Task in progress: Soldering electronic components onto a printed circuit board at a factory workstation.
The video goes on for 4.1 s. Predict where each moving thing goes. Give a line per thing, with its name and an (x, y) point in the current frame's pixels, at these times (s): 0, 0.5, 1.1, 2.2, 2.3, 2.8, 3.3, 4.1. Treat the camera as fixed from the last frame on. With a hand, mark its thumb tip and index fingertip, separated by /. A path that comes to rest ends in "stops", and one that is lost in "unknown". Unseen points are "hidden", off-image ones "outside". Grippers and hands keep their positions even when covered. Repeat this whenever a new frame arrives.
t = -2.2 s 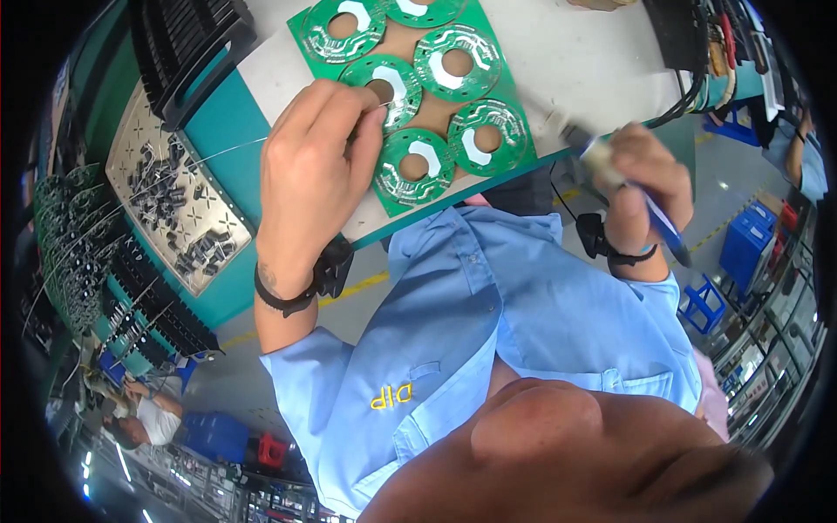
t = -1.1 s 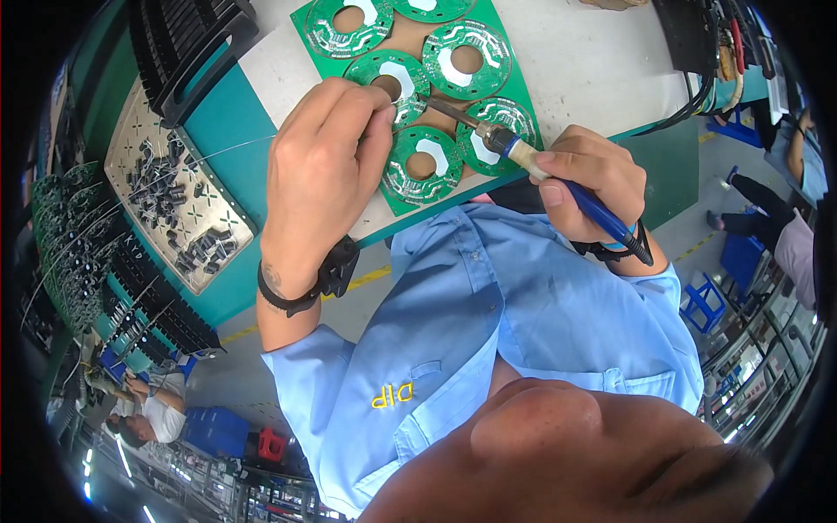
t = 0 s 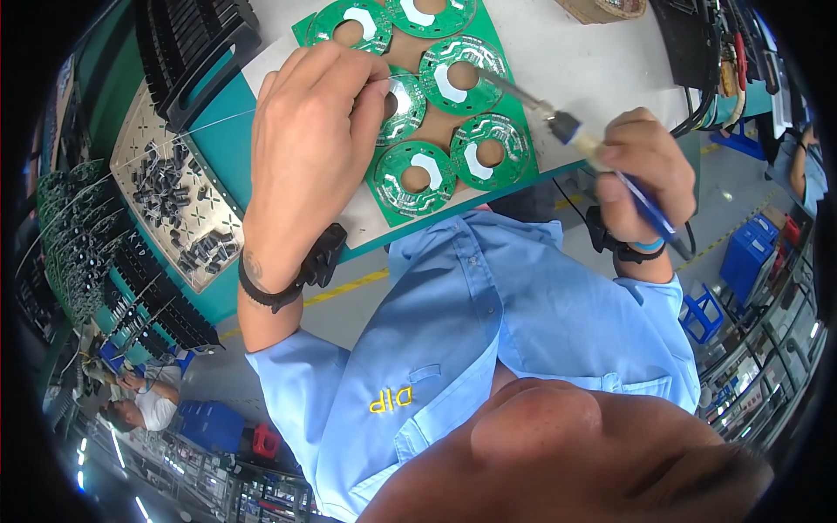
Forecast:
blue-handled soldering iron: (592, 150) (543, 142) (534, 148) (525, 159) (525, 159) (570, 164) (591, 129) (580, 128)
thin silver solder wire: (225, 119) (230, 114) (233, 109) (236, 109) (235, 109) (237, 119) (228, 126) (232, 143)
left hand: (377, 89)/(372, 80) (378, 86)/(380, 73) (382, 82)/(387, 69) (389, 85)/(393, 71) (389, 85)/(392, 71) (385, 83)/(387, 66) (370, 93)/(384, 75) (371, 123)/(385, 93)
right hand: (604, 167)/(611, 138) (547, 161)/(546, 146) (541, 168)/(539, 156) (529, 179)/(526, 163) (530, 179)/(527, 165) (581, 187)/(580, 166) (613, 148)/(612, 124) (599, 145)/(606, 124)

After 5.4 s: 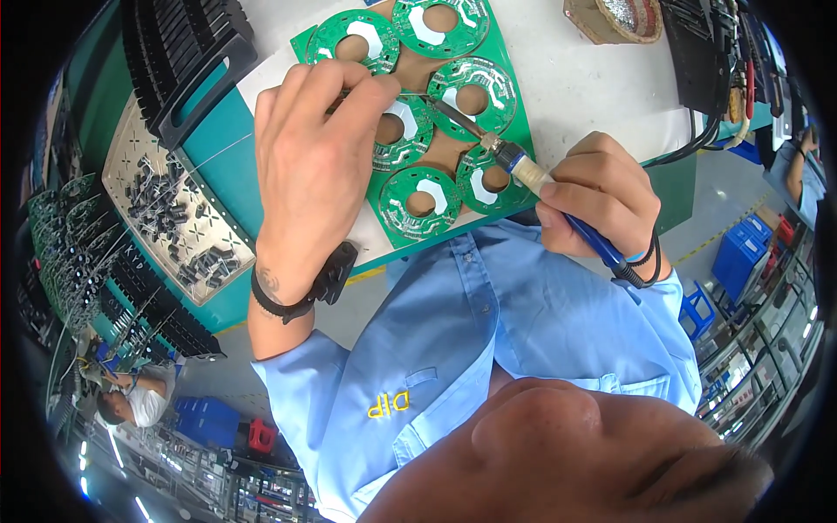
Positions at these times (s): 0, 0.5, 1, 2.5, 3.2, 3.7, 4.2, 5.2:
blue-handled soldering iron: (534, 177) (532, 177) (531, 177) (549, 163) (542, 170) (547, 174) (663, 98) (512, 126)
thin silver solder wire: (230, 145) (232, 143) (231, 144) (237, 139) (246, 133) (241, 134) (195, 156) (203, 141)
left hand: (373, 109)/(382, 94) (380, 108)/(388, 95) (376, 106)/(383, 93) (381, 108)/(393, 93) (387, 112)/(403, 92) (385, 102)/(395, 87) (326, 79)/(315, 72) (345, 88)/(342, 79)

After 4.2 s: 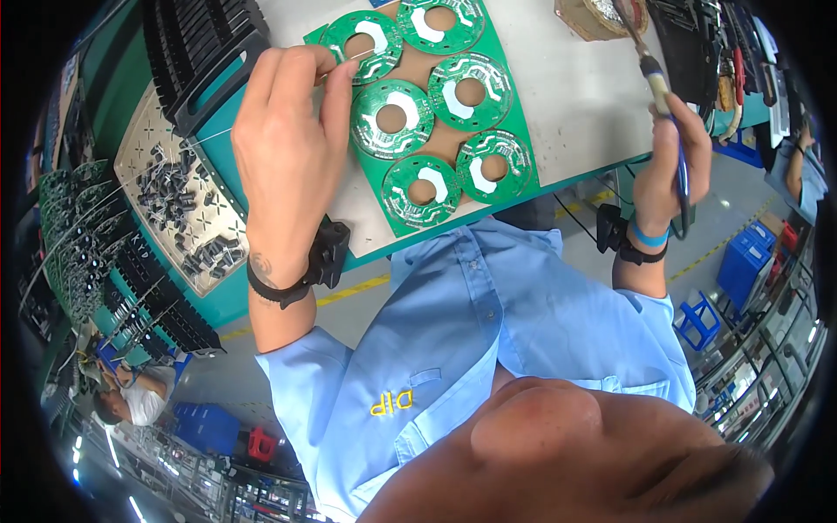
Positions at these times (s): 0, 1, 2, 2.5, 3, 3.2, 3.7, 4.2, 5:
blue-handled soldering iron: (659, 92) (515, 115) (510, 120) (510, 114) (509, 113) (509, 112) (511, 115) (577, 141) (521, 121)
thin silver solder wire: (209, 137) (218, 125) (228, 122) (231, 121) (230, 120) (233, 118) (230, 120) (226, 105) (236, 110)
left hand: (339, 73)/(328, 65) (356, 82)/(353, 72) (366, 75)/(374, 54) (369, 72)/(375, 53) (372, 71)/(375, 53) (373, 69)/(377, 52) (369, 72)/(373, 54) (362, 65)/(357, 55) (364, 74)/(364, 63)
right hand: (670, 130)/(670, 106) (522, 143)/(527, 107) (515, 154)/(523, 113) (523, 145)/(525, 105) unknown

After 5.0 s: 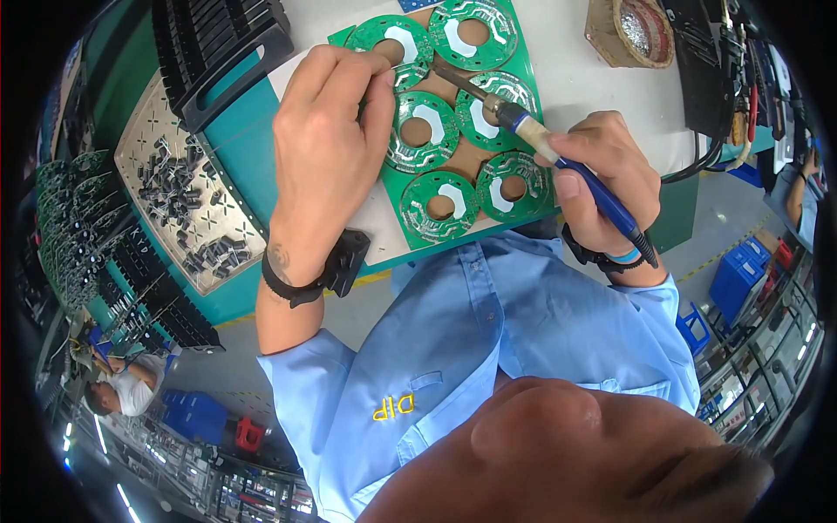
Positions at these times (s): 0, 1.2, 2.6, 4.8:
blue-handled soldering iron: (539, 139) (626, 146) (539, 131) (530, 134)
thin silver solder wire: (249, 107) (218, 103) hidden (251, 76)
left hand: (383, 78)/(384, 67) (351, 78)/(342, 72) unknown
right hand: (552, 167)/(551, 138) (633, 175)/(634, 146) (554, 166)/(547, 143) (548, 168)/(539, 146)

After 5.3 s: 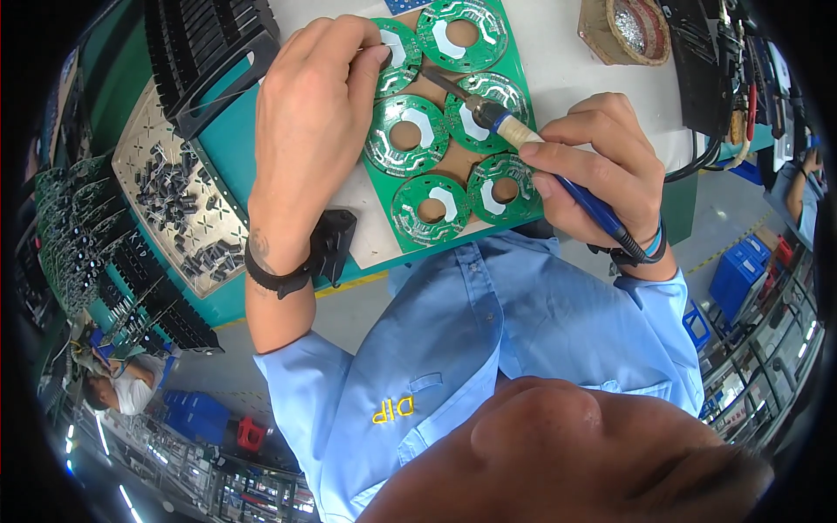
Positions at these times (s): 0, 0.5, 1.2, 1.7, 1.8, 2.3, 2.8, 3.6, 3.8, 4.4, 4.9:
blue-handled soldering iron: (523, 137) (666, 125) (560, 89) (540, 97) (536, 94) (532, 91) (533, 93) hidden hidden (592, 122) (627, 114)
thin silver solder wire: (235, 90) (232, 92) (228, 91) (231, 67) (231, 67) (237, 70) (238, 70) (239, 70) (230, 70) (231, 93) (226, 85)
left hand: (378, 55)/(373, 44) (363, 44)/(353, 36) (365, 43)/(361, 36) (372, 32)/(370, 23) (376, 32)/(375, 23) (384, 30)/(384, 20) unknown
right hand: (544, 171)/(533, 149) (642, 160)/(646, 132) (589, 132)/(568, 88) (569, 145)/(546, 107) (566, 144)/(541, 106) stops

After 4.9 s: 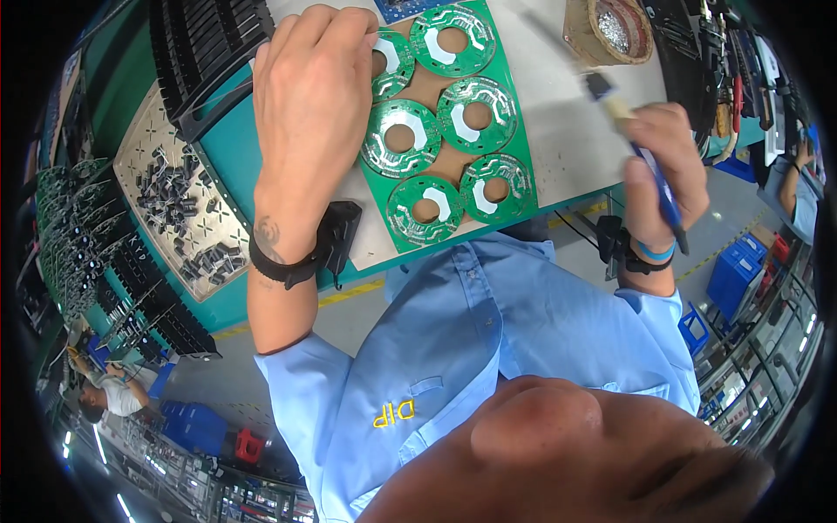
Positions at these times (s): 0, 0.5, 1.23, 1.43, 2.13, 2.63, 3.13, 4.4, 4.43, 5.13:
blue-handled soldering iron: (619, 114) (517, 104) (513, 110) (524, 109) (565, 108) (545, 97) (532, 96) (548, 106) (556, 109) (657, 75)
thin silver solder wire: (230, 89) (238, 79) (237, 84) (236, 82) (237, 85) (248, 75) hidden (245, 86) (245, 86) (198, 127)
right hand: (627, 155)/(633, 117) (540, 140)/(523, 112) (536, 148)/(517, 116) unknown

